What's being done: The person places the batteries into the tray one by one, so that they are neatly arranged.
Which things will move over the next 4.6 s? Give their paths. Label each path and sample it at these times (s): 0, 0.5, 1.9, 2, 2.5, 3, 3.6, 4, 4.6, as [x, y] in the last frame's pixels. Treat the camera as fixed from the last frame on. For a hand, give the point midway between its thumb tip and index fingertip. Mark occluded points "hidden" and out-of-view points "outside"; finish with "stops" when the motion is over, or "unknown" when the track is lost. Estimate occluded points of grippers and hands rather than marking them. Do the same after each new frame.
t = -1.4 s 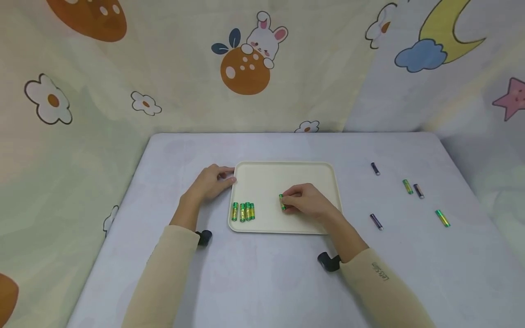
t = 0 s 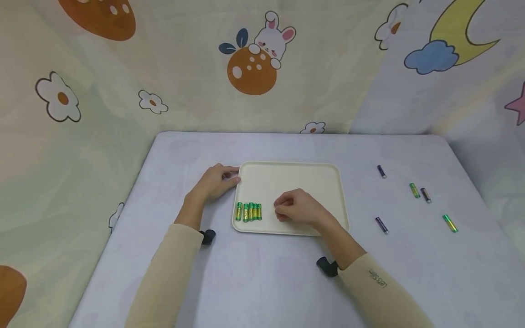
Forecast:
green and gold battery: [450, 223] [450, 223] [450, 223] [450, 223] [450, 223] [450, 223] [451, 221] [437, 216] [391, 195]
right hand: [277, 209] [307, 206] [416, 202] [422, 202] [448, 203] [458, 211] [460, 223] [443, 215] [393, 193]

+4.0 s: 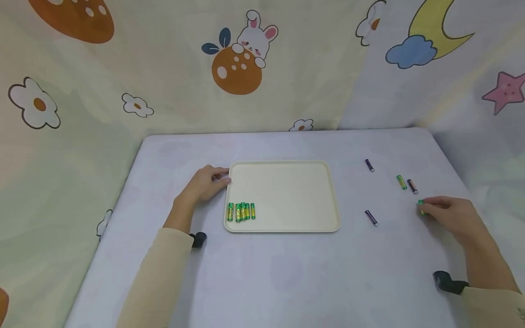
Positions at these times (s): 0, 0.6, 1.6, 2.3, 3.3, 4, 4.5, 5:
green and gold battery: [422, 207] [377, 189] [297, 196] [263, 207] [255, 211] stops
right hand: [428, 206] [379, 187] [298, 194] [264, 208] [283, 201] [333, 186] [359, 181] [391, 171]

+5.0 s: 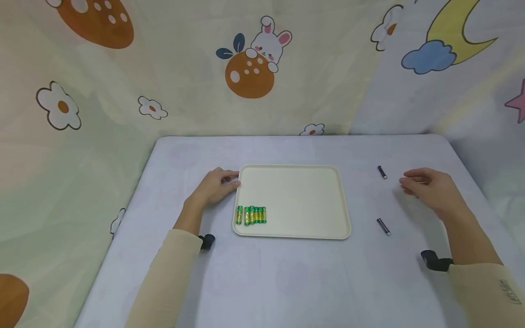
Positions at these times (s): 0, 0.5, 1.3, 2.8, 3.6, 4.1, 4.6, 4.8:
green and gold battery: [416, 190] [416, 190] [407, 188] [313, 197] [276, 210] [269, 214] stops
right hand: [406, 178] [427, 182] [415, 191] [315, 197] [278, 210] [272, 212] [290, 208] [300, 206]

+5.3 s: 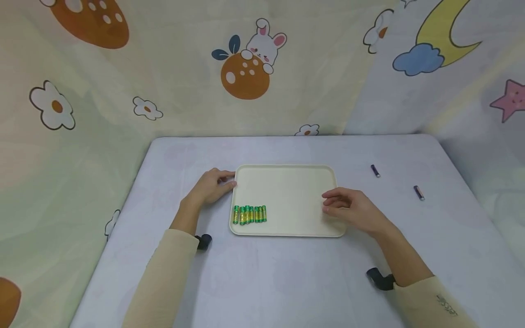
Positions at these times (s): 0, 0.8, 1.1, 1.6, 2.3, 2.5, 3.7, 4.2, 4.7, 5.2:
dark blue and red battery: [377, 223] [377, 223] [377, 223] [377, 221] [368, 214] [356, 211] [286, 204] [271, 211] stops
right hand: [326, 205] [381, 208] [386, 212] [381, 220] [369, 215] [357, 210] [287, 203] [271, 212] [278, 208] [304, 202]

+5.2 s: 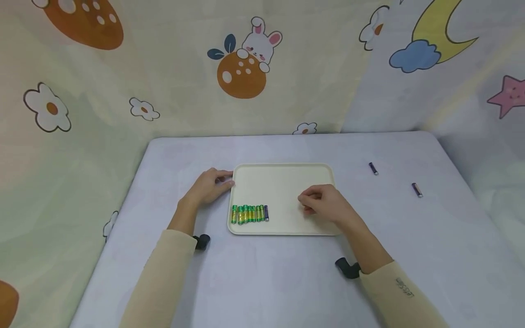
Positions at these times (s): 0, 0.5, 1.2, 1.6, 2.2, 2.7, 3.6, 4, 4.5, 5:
dark blue and red battery: [417, 190] [417, 190] [417, 190] [417, 190] [417, 190] [417, 190] [406, 189] [395, 189] [358, 191] [317, 193]
right hand: [302, 201] [322, 196] [371, 193] [399, 189] [436, 186] [435, 190] [416, 193] [400, 191] [362, 191] [321, 196]

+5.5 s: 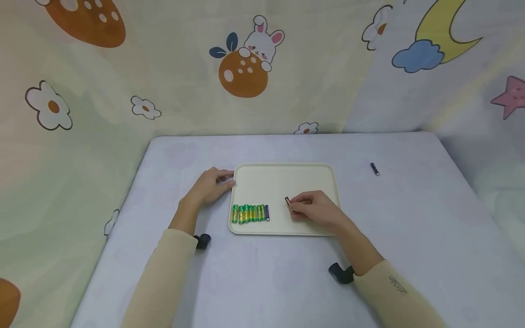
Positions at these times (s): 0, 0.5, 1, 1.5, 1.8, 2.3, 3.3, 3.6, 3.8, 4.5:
dark blue and red battery: [289, 204] [272, 216] stops
right hand: [293, 208] [277, 216] [280, 213] [308, 198] [319, 194] [341, 187] [380, 171] [385, 167] [384, 165] [378, 170]

